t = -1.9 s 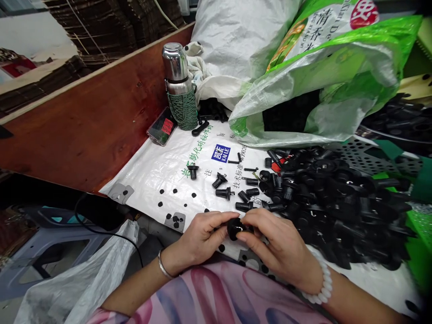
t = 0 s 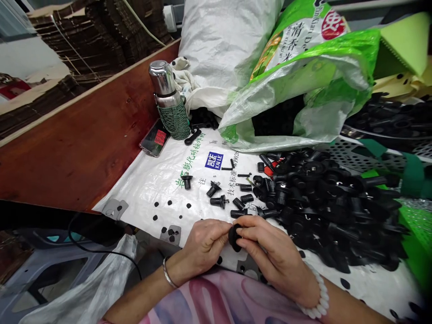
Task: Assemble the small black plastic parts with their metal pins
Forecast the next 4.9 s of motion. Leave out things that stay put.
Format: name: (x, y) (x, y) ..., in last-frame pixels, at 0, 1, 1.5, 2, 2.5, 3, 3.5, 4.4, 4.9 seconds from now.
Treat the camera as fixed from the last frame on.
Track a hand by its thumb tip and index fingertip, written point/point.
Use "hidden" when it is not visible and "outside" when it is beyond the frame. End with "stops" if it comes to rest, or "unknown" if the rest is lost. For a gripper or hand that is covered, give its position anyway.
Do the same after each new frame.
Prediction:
black plastic part with round flange: (235, 237) (298, 254) (301, 249) hidden hidden hidden hidden hidden hidden
small black plastic sleeve: (246, 188) (248, 187) (233, 188) (207, 205) (211, 208) (220, 225) (226, 231) (234, 237) (237, 231)
thin dark pin: (244, 176) (244, 176) (244, 176) (235, 184) (218, 199) (231, 219) (237, 227) (243, 234) (246, 224)
left hand: (231, 232)/(241, 235) (250, 191)/(248, 189) (234, 194)/(234, 184) (205, 212)/(206, 199) (211, 217)/(213, 204) (222, 230)/(225, 220) (225, 237)/(231, 226) (238, 240)/(235, 234) (233, 231)/(235, 226)
right hand: (244, 238)/(236, 237) (313, 266)/(296, 255) (324, 275)/(310, 255) (243, 173)/(241, 177) (221, 198)/(215, 192) (236, 228)/(229, 226) (238, 230)/(238, 237) (251, 238)/(245, 240) (257, 235)/(249, 218)

